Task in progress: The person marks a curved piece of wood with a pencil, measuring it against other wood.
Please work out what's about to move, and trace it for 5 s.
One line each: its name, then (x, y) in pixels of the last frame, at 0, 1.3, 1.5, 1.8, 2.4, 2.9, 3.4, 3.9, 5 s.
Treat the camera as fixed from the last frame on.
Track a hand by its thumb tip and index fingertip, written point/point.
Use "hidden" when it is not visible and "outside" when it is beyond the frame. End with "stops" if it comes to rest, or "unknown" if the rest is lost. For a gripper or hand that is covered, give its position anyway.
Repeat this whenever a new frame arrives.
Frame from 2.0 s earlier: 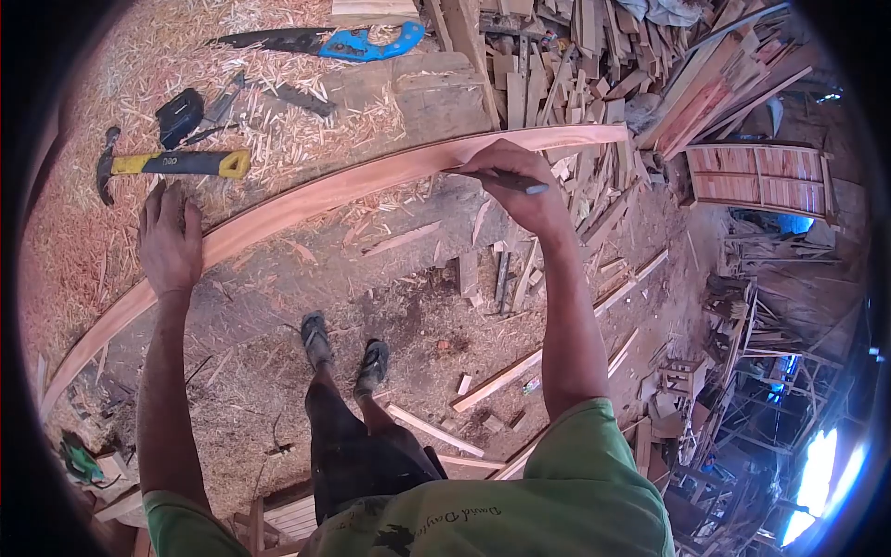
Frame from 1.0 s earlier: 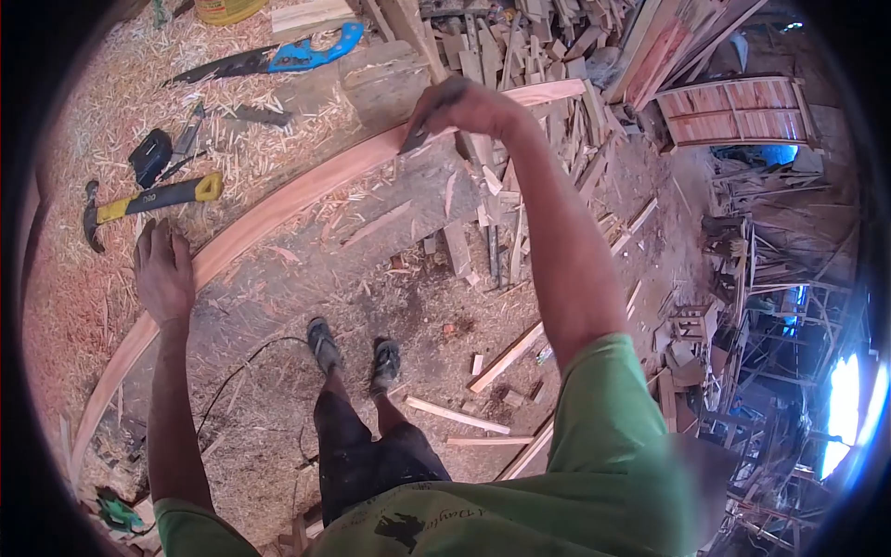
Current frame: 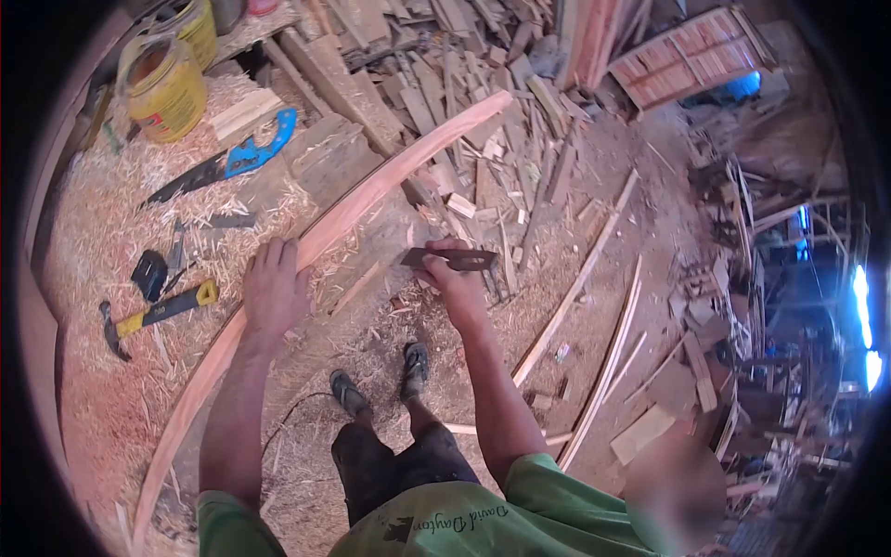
long curved wooden strip: (297, 258) (244, 313) (245, 314) (246, 313) (245, 314) (246, 311) (251, 306) (252, 305) (265, 294)
dark slotted metal plane blade: (450, 259) (346, 204) (338, 191) (353, 244) (332, 209) (358, 254) (406, 201) (412, 214) (462, 156)
left hand: (309, 271)/(293, 242) (242, 337)/(220, 308) stops
right hand: (430, 258)/(432, 244) (321, 219)/(335, 207) (320, 209)/(341, 203) (325, 250)/(339, 234) (315, 225)/(329, 216) (352, 248)/(350, 237) (388, 196)/(392, 188) (391, 202)/(392, 194) (447, 154)/(443, 150)

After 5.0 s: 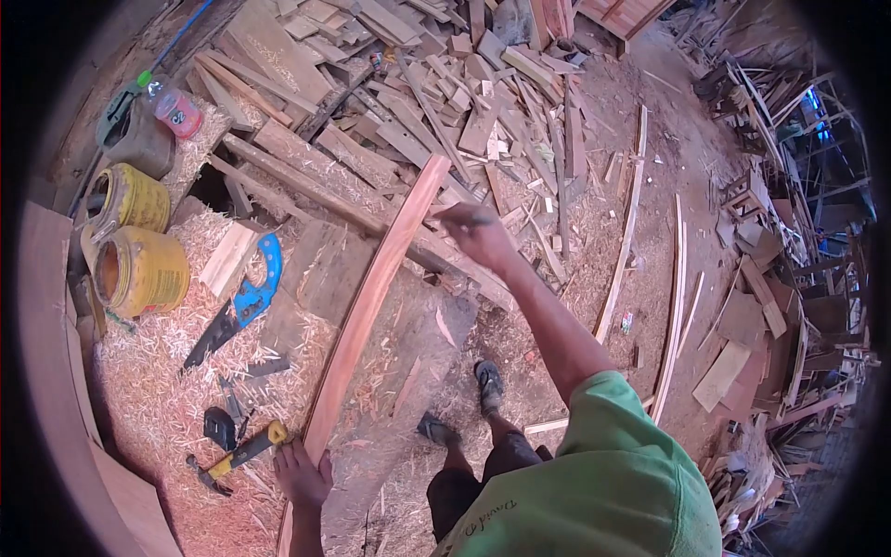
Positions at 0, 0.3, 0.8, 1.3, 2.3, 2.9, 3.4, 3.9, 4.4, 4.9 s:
long curved wooden strip: (326, 411) (326, 410) (325, 412) (320, 423) (324, 415) (324, 417) (321, 422) stops
dark slotted metal plane blade: (462, 217) (478, 177) (459, 203) (395, 331) (474, 177) (471, 174) (421, 274) (365, 410) (399, 360) (347, 456)
right hand: (445, 222)/(439, 218) (460, 180)/(460, 172) (445, 205)/(439, 195) (391, 341)/(383, 315) (463, 176)/(459, 165) (459, 174)/(457, 167) (414, 271)/(406, 261) (358, 402)/(354, 383) (388, 353)/(380, 336) (343, 435)/(338, 427)

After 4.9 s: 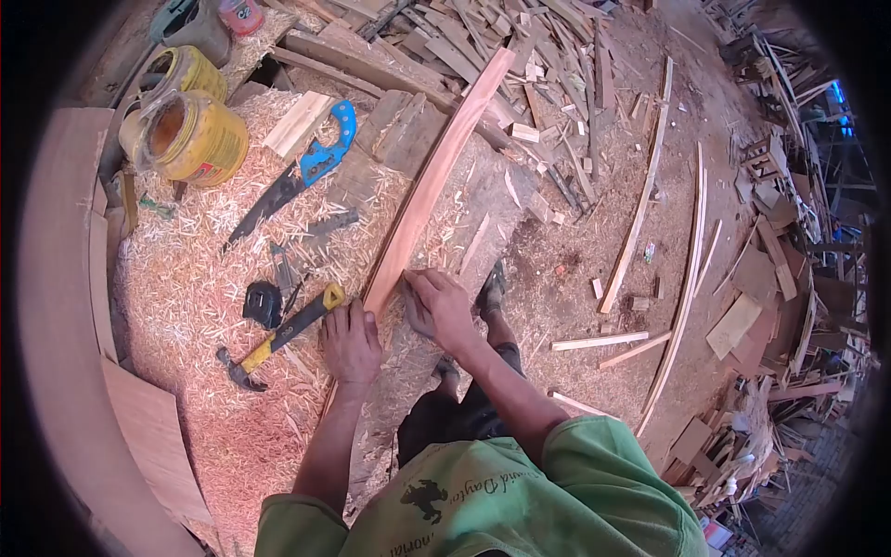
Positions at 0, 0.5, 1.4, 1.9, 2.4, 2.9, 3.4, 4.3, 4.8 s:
dark slotted metal plane blade: (418, 306) (439, 247) (441, 245) (489, 173) (416, 285) (526, 117) (534, 70) (504, 114) (428, 272)
right hand: (415, 282)/(411, 272) (432, 238)/(430, 228) (432, 237)/(430, 221) (481, 164)/(478, 152) (418, 263)/(417, 257) (519, 109)/(517, 99) (524, 66)/(520, 60) (500, 112)/(492, 103) (425, 275)/(419, 250)

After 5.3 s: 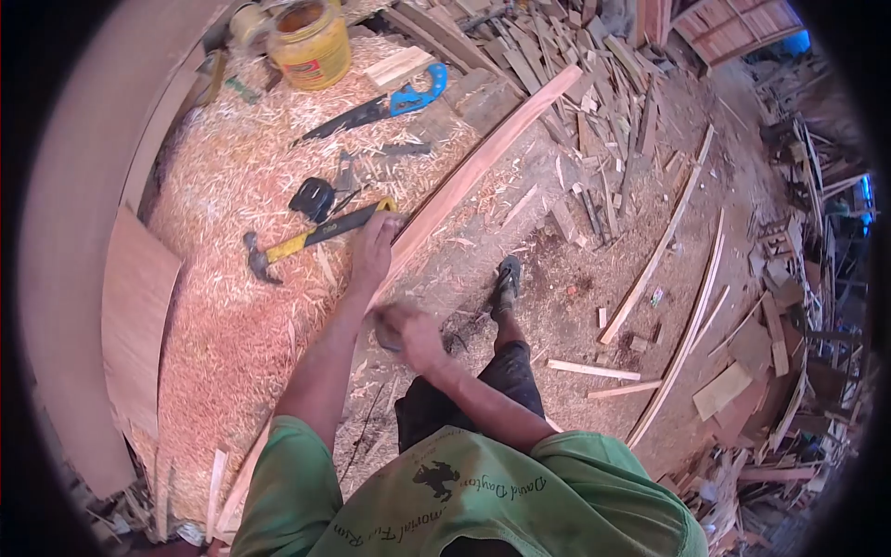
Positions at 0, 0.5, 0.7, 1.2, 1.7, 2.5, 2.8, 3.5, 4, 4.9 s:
long curved wooden strip: (405, 248) (380, 275) (388, 267) (493, 145) (494, 145) (488, 152) (487, 152) (489, 151) (486, 152) (479, 161)
dark slotted metal plane blade: (387, 333) (498, 258) (512, 234) (575, 129) (577, 111) (572, 114) (532, 151) (550, 187) (576, 116) (587, 95)
left hand: (390, 218)/(394, 217) (311, 387)/(290, 366) (326, 373)/(304, 352) (449, 209)/(434, 173) (449, 208)/(433, 177) (448, 211)/(433, 181) (446, 199)/(435, 177) (447, 217)/(430, 191) stops
right hand: (392, 336)/(378, 309) (473, 262)/(472, 253) (488, 236)/(485, 232) (568, 126)/(565, 122) (567, 108)/(566, 100) (563, 109)/(560, 100) (528, 145)/(526, 132) (535, 182)/(534, 172) (570, 106)/(569, 97) (581, 91)/(577, 83)

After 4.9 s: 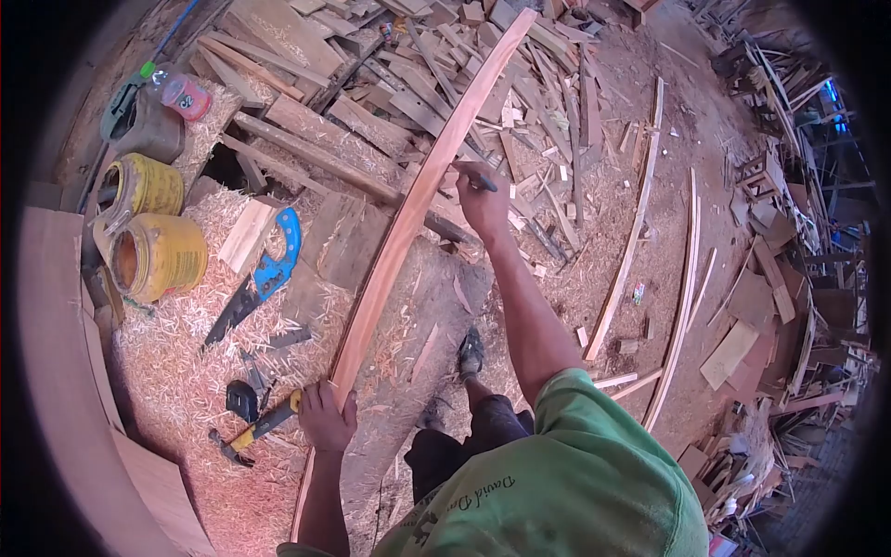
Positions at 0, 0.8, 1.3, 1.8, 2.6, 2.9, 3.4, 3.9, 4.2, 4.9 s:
long curved wooden strip: (368, 313) (368, 309) (366, 314) (367, 311) (342, 389) (347, 355) (370, 299) (377, 270) (369, 291) (355, 317)
dark slotted metal plane blade: (475, 175) (468, 222) (464, 184) (431, 269) (362, 443) (362, 438) (423, 252) (420, 256) (365, 404) (356, 414)
left hand: (352, 396)/(324, 379) (351, 396)/(324, 379) (350, 395)/(326, 381) (351, 395)/(326, 380) (302, 426)/(296, 411) (309, 523)/(289, 514) (333, 443)/(310, 427) (343, 390)/(324, 374) (330, 389)/(325, 376) (292, 478)/(282, 464)
right hand: (464, 173)/(457, 162) (452, 223)/(447, 211) (453, 182)/(451, 171) (424, 258)/(419, 243) (355, 442)/(343, 428) (357, 437)/(344, 427) (413, 253)/(408, 243) (412, 248)/(409, 236) (361, 392)/(355, 378) (347, 409)/(337, 402)

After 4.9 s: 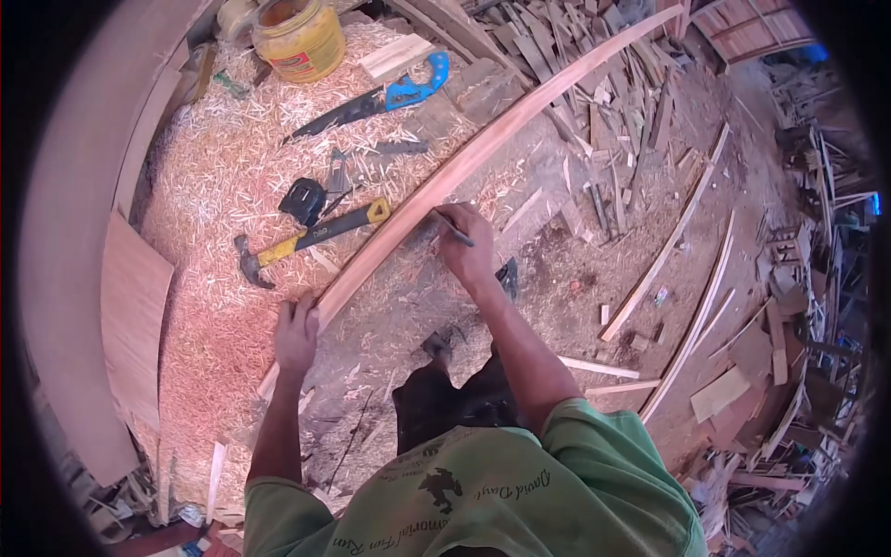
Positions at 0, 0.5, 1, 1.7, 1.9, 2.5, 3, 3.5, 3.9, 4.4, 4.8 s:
long curved wooden strip: (473, 153) (501, 138) (501, 136) (495, 143) (487, 153) (497, 146) (490, 151) (486, 154) (483, 159) (477, 161) (466, 168)
dark slotted metal plane blade: (452, 228) (527, 171) (538, 198) (504, 205) (468, 250) (497, 207) (488, 219) (460, 260) (470, 241) (490, 233) (420, 317)
left hand: (315, 314)/(310, 296) (386, 263)/(379, 260) (384, 259)/(374, 258) (385, 259)/(375, 258) (383, 257)/(374, 258) (386, 256)/(375, 259) (382, 256)/(374, 260) stops
right hand: (445, 220)/(439, 209) (512, 168)/(506, 159) (512, 193)/(510, 181) (492, 197)/(487, 180) (462, 229)/(454, 213) (489, 198)/(487, 185) (479, 210)/(479, 198) (454, 255)/(446, 246) (457, 235)/(454, 222) (474, 222)/(468, 207) (423, 310)/(410, 299)

